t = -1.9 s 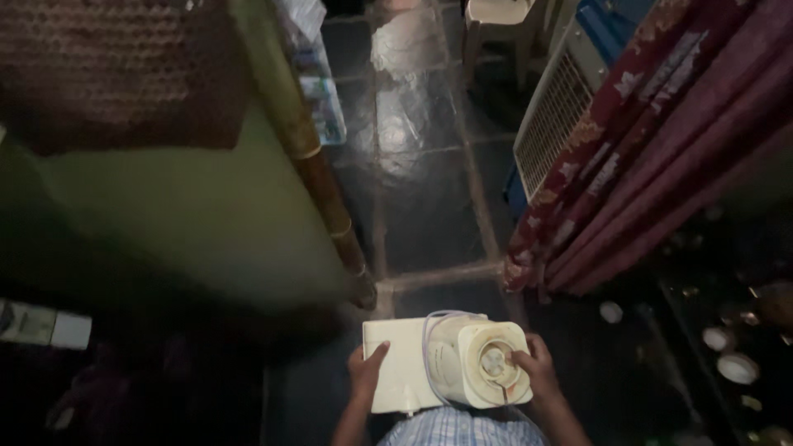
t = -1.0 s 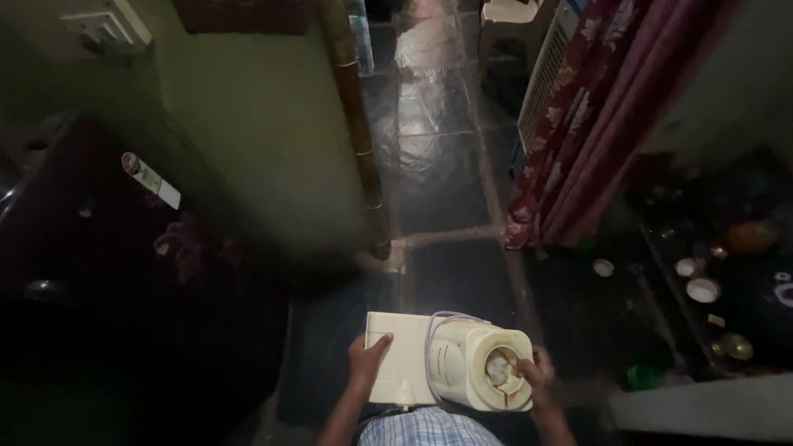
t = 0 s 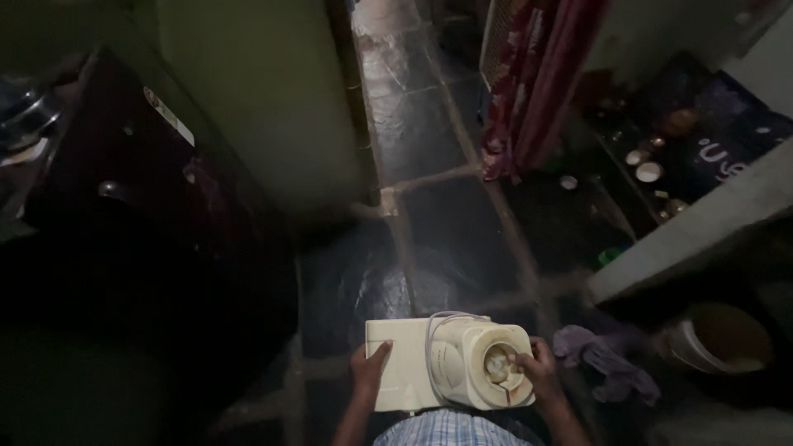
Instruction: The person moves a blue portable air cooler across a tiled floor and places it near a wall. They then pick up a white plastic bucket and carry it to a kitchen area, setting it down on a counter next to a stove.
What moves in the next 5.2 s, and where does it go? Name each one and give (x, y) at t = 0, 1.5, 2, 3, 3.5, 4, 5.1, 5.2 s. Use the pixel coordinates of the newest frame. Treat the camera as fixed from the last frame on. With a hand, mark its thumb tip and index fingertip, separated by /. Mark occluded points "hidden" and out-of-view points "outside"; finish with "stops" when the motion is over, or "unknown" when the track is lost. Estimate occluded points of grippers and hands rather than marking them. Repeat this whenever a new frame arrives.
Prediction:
cream mixer grinder base: (450, 363) outside outside outside outside outside outside outside
left hand: (389, 343)/(387, 346) outside outside outside outside outside outside outside
right hand: (512, 354)/(516, 342) outside outside outside outside outside outside outside

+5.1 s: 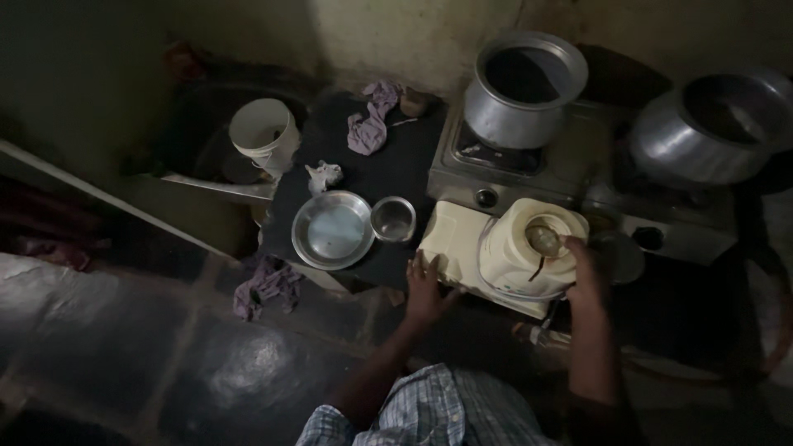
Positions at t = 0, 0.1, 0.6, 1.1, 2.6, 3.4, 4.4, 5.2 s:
left hand: (462, 292)/(436, 254) (459, 289)/(437, 255) (449, 322)/(423, 293) (379, 407)/(358, 390) outside outside outside outside
right hand: (567, 238)/(566, 234) (567, 239)/(563, 234) (570, 273)/(568, 275) (461, 356)/(459, 345) (225, 407)/(226, 398) (38, 396)/(35, 388) outside outside

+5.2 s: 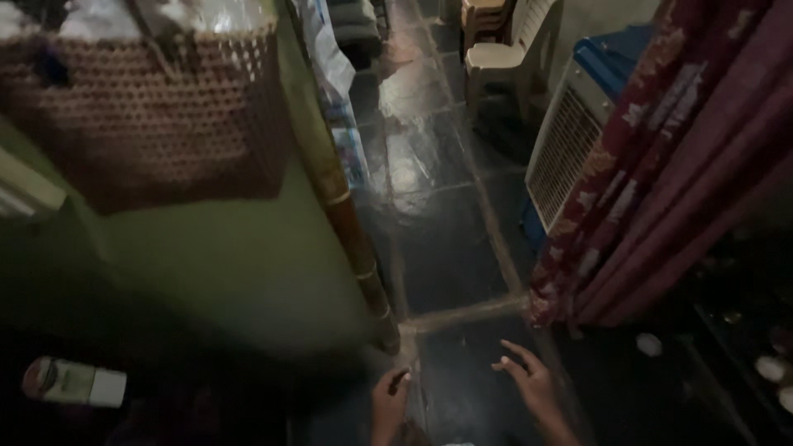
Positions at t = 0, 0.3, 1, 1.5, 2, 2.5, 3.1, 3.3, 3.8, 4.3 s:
left hand: (407, 374)/(405, 372) (410, 309)/(410, 307) (419, 185)/(419, 186) (411, 139)/(410, 140) (414, 88)/(415, 89) (416, 49)/(416, 53) (400, 27)/(401, 30) (398, 16)/(398, 17) (392, 5)/(393, 7) outside
right hand: (503, 356)/(503, 342) (465, 302)/(466, 288) (494, 178)/(491, 177) (491, 113)/(490, 110) (472, 80)/(472, 80) (466, 27)/(466, 30) outside outside outside outside

